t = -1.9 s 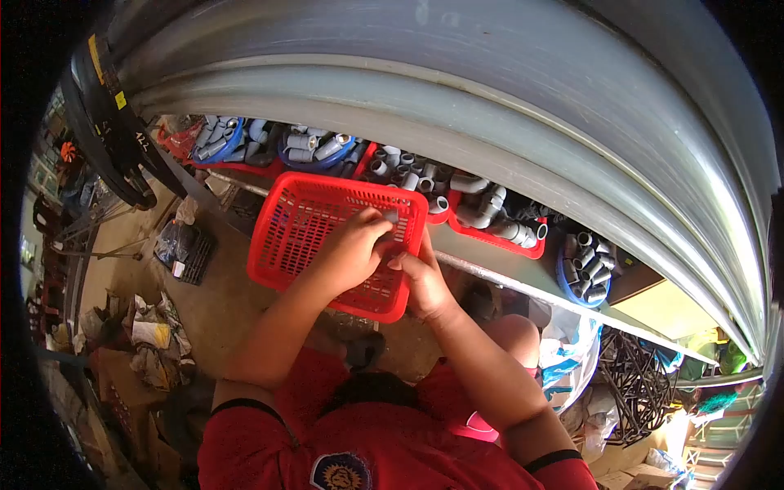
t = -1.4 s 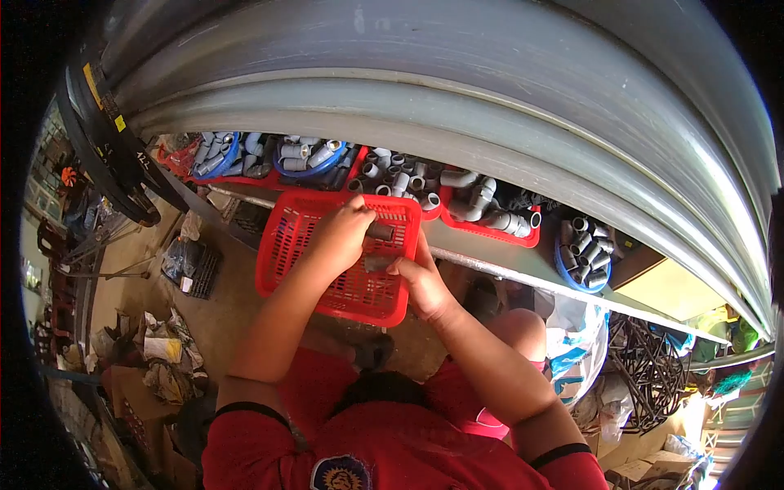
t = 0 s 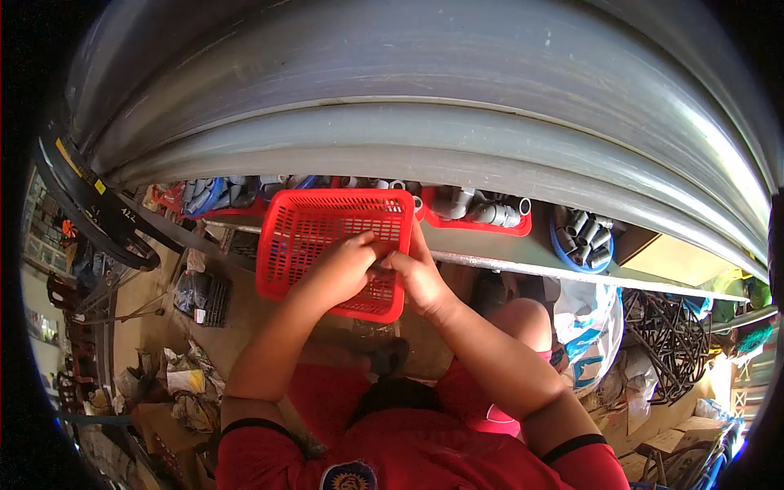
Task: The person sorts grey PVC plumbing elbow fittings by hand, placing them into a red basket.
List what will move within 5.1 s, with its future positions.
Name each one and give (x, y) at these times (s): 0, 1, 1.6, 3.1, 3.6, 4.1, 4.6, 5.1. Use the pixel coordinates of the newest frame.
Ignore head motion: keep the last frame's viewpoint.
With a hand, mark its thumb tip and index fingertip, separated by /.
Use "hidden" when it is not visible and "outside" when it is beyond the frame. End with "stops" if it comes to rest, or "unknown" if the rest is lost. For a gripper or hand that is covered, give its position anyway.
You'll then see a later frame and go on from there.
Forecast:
red plastic basket: (333, 251) (333, 258) (334, 259) (343, 252) (364, 267) (381, 276) (540, 383) (487, 293)
left hand: (376, 273)/(383, 253) (294, 131)/(290, 115) (278, 126)/(274, 114) (270, 263)/(265, 239) (242, 440)/(195, 400) (220, 443)/(155, 422) (383, 385)/(383, 374) (411, 372)/(412, 359)
right hand: (387, 260)/(401, 206) (387, 260)/(406, 208) (385, 261)/(399, 210) (397, 260)/(404, 208) (406, 293)/(397, 264) (443, 325)/(437, 275) (604, 423)/(598, 406) (493, 330)/(484, 325)

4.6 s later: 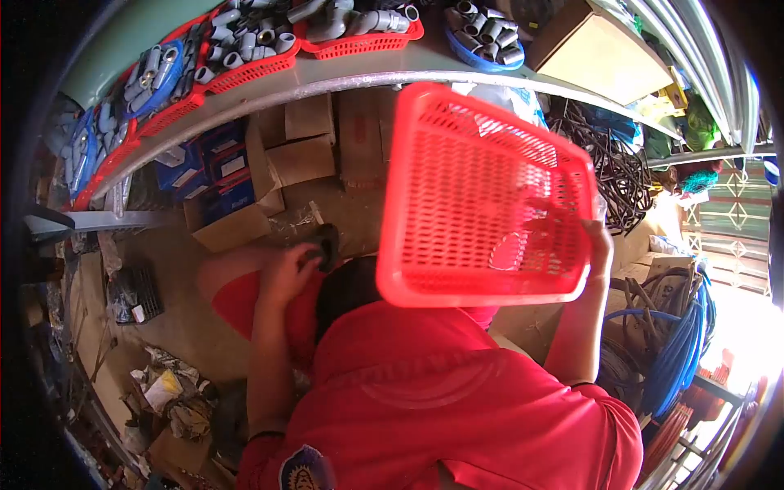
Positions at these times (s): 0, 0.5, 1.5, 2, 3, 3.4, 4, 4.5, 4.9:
red plastic basket: (490, 202) (391, 133) (373, 133) (390, 144) stops
black cloth: (368, 4) (368, 4) (368, 4) outside (508, 29) (584, 95) (643, 111) (623, 87) (552, 43)
grey U-shaped PVC fitting: hidden hidden hidden hidden hidden hidden hidden (208, 67) (290, 13)
left hand: (314, 259)/(311, 248) (340, 234)/(336, 221) (354, 189)/(353, 181) (376, 162)/(375, 160) (353, 195)/(355, 188) (362, 218)/(361, 209) (225, 68)/(221, 52) (201, 73)/(204, 53) (259, 7)/outside
right hand: (584, 224)/(567, 209) (415, 160)/(404, 160) (373, 160)/(374, 162) (419, 9)/outside (574, 19)/(561, 12) (581, 43)/(590, 44) (619, 86)/(644, 75) (601, 69)/(621, 62) (513, 9)/outside

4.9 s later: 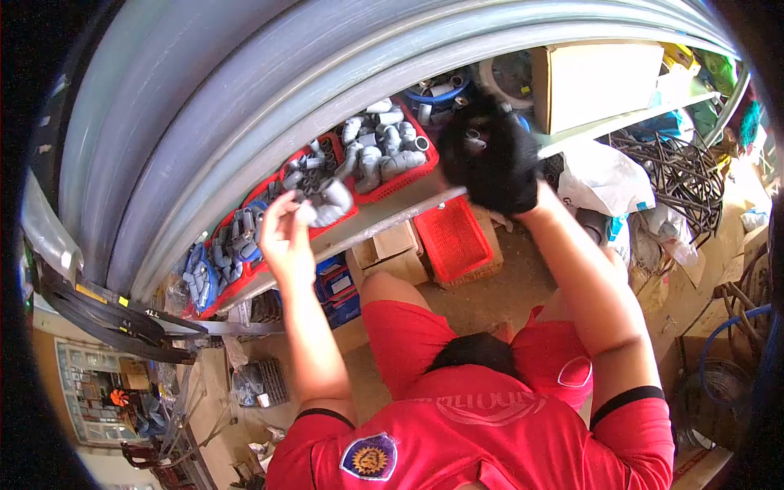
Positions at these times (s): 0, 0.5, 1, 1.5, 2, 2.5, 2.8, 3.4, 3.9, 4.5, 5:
black cloth: (490, 153) (459, 204) (498, 184) (502, 187) (518, 235) (521, 201) (495, 216) (487, 188) (479, 218) (467, 213) (475, 196)
grey U-shaped PVC fitting: (325, 206) (406, 174) (461, 174) (433, 159) (465, 182) (437, 181) (427, 186) (410, 186) (425, 195) hidden hidden
left hand: (304, 209)/(293, 193) (412, 194)/(403, 172) (490, 192)/(483, 166) (423, 163)/(440, 150) (479, 202)/(466, 167) (428, 187)/(417, 167) (428, 190)/(416, 169) (366, 184)/(378, 173) (434, 206)/(428, 180) (457, 203)/(446, 176) (461, 200)/(461, 177)
right hand: (450, 144)/(457, 118) (455, 182)/(444, 154) (494, 158)/(498, 135) (505, 192)/(481, 129) (485, 202)/(479, 210) (493, 178)/(477, 178) (476, 196)/(459, 168) (483, 173)/(479, 155) (459, 202)/(455, 180) (460, 206)/(452, 165) (470, 193)/(471, 138)

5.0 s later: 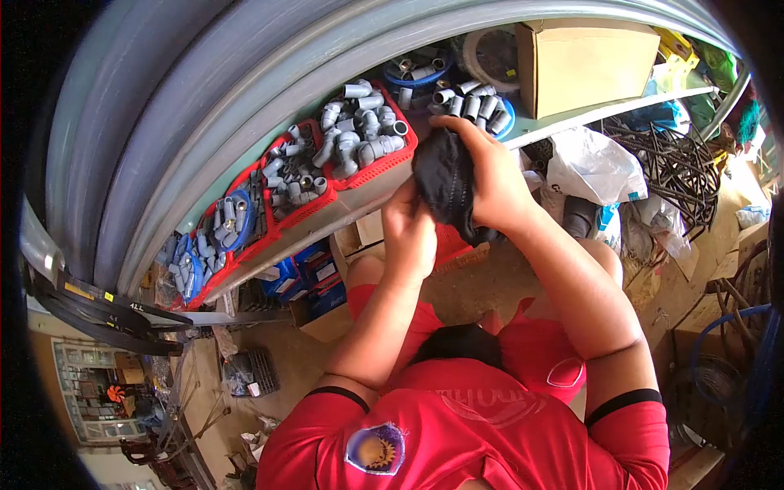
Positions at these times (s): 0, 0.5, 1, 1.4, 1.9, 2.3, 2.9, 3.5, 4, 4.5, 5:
black cloth: (446, 181) (509, 170) (490, 183) (467, 173) (451, 188) (510, 181) (493, 172) (523, 149) (587, 146) (596, 152) (605, 152)
grey U-shaped PVC fitting: hidden (441, 183) (454, 191) (443, 178) (407, 184) (467, 166) (440, 133) (444, 170) (444, 219) (455, 230) (467, 241)
left hand: (432, 186)/(434, 161) (444, 197)/(434, 167) (469, 214)/(454, 178) (456, 194)/(442, 168) (439, 186)/(421, 161) (467, 202)/(463, 178) (460, 179)/(430, 144) (455, 172)/(437, 150) (447, 214)/(442, 207) (459, 232)/(455, 226) (469, 256)/(466, 237)
right hand: (440, 178)/(441, 120) (459, 187)/(470, 127) (452, 174)/(460, 156) (443, 175)/(452, 143) (440, 177)/(445, 121) (468, 158)/(469, 133) (464, 154)/(458, 118) (520, 112)/(529, 93) (555, 110)/(570, 94) (561, 122)/(569, 111) (574, 124)/(579, 120)

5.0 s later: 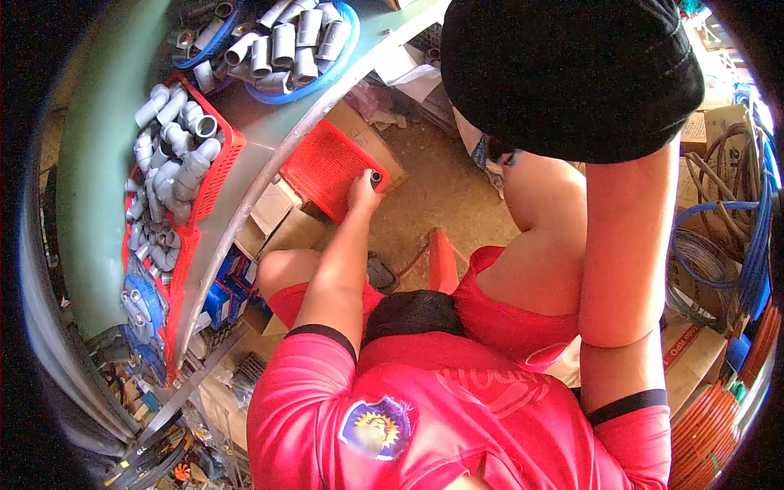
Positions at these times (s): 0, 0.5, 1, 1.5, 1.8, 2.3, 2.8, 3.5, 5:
black cloth: (570, 76) (526, 53) (315, 66) (277, 184) (216, 334) (218, 350) (261, 297) (265, 371) (260, 313)
grey U-shaped PVC fitting: hidden hidden hidden hidden (161, 260) (125, 274) (191, 313) (168, 301) hidden
left hand: (383, 193)/(371, 173) (382, 200)/(360, 165) (152, 279)/(150, 271) (160, 258)/(165, 260) (154, 258)/(157, 255) (124, 284)/(121, 269) (220, 322)/(169, 294) (173, 324)/(155, 272) (199, 291)/(232, 276)
right hand: (455, 12)/outside outside (173, 26)/outside (211, 208)/(169, 149) (202, 328)/(99, 302) (232, 353)/(122, 313) (192, 287)/(183, 236) (213, 356)/(116, 277) (250, 284)/(185, 266)

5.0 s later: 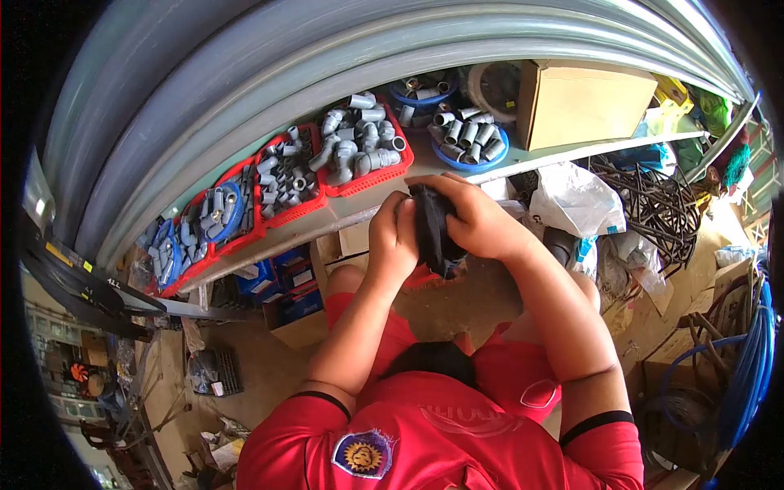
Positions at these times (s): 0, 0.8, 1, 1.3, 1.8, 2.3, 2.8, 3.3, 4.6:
black cloth: (435, 228) (430, 210) (438, 203) (415, 231) (417, 232) (455, 194) (471, 213) (436, 194) (470, 190)
grey U-shaped PVC fitting: hidden (376, 187) (388, 193) (383, 198) (375, 206) (427, 198) (362, 173) hidden (461, 210)
left hand: (406, 196)/(414, 211) (338, 174)/(375, 181) (358, 182)/(390, 180) (371, 184)/(404, 179) (350, 193)/(378, 175) (415, 200)/(421, 177) (337, 180)/(342, 162) (412, 201)/(410, 175) (446, 182)/(460, 164)
right hand: (447, 209)/(420, 178) (445, 196)/(438, 161) (434, 206)/(437, 144) (422, 207)/(417, 179) (416, 192)/(413, 182) (471, 159)/(451, 167) (470, 175)/(454, 173) (453, 226)/(447, 191) (477, 177)/(472, 149)

